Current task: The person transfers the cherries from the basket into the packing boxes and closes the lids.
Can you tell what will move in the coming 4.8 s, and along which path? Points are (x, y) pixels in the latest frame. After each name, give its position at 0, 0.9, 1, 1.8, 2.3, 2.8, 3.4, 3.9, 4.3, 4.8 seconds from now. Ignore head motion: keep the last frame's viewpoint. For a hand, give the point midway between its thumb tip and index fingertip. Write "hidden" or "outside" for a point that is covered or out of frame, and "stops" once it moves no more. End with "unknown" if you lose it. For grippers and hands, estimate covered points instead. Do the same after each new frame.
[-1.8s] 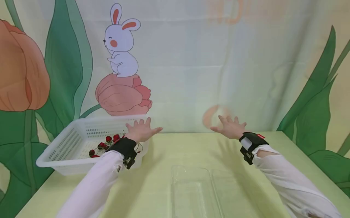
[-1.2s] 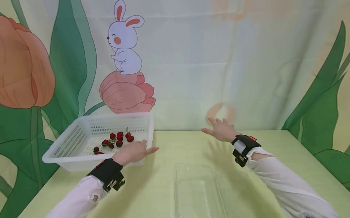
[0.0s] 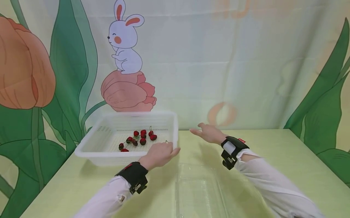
white plastic basket: (130, 138) (142, 137) (142, 137) (142, 137) (142, 137) (149, 137) (163, 136) (175, 136) (186, 135) (198, 134)
left hand: (170, 148) (182, 147) (182, 147) (145, 134) (105, 136) (109, 138) (121, 138) (132, 136) (141, 136) (153, 135)
right hand: (190, 126) (181, 132) (180, 133) (180, 133) (180, 132) (185, 132) (196, 131) (204, 130) (215, 128) (227, 127)

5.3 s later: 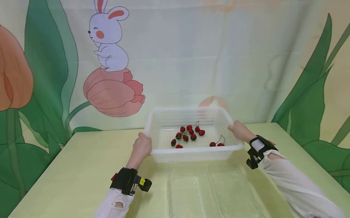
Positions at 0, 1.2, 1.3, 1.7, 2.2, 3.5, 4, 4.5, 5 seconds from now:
left hand: (145, 135) (154, 145) (158, 152) (165, 167) (166, 167) (149, 147) (141, 135) (147, 136) (148, 136)
right hand: (221, 126) (219, 131) (213, 139) (204, 171) (203, 176) (202, 168) (200, 167) (205, 150) (209, 121)

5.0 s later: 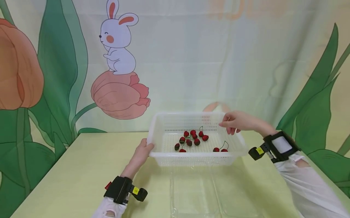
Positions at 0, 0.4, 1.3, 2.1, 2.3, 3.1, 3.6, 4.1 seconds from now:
pair of red cherries: (220, 150) (220, 150) (220, 150) (220, 150) (220, 150) (219, 150) (221, 147) (216, 139)
right hand: (213, 126) (210, 129) (212, 138) (211, 139) (213, 141) (213, 141) (212, 136) (210, 129)

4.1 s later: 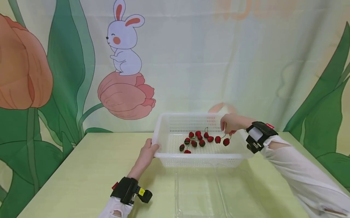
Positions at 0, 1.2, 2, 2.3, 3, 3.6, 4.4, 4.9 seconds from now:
pair of red cherries: (222, 140) (200, 134) (189, 154) (188, 160) (188, 168) (188, 174) (185, 178) (185, 181)
right hand: (215, 130) (199, 125) (188, 142) (188, 146) (188, 155) (188, 161) (186, 167) (186, 170)

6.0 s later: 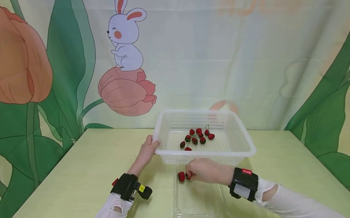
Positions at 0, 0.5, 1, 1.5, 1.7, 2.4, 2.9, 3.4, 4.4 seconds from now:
right hand: (186, 170) (184, 167) (184, 166) (183, 155) (183, 147) (186, 127) (188, 123) (186, 124) (184, 131)

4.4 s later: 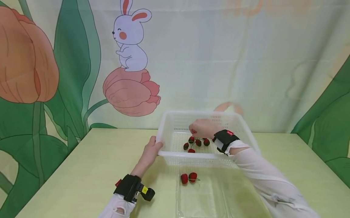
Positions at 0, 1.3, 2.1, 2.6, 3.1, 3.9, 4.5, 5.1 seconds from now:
pair of red cherries: (189, 149) (189, 149) (189, 149) (190, 149) (193, 151) (197, 147) (198, 141) (197, 138)
right hand: (188, 132) (187, 139) (184, 139) (187, 142) (191, 144) (190, 136) (190, 130) (191, 127)

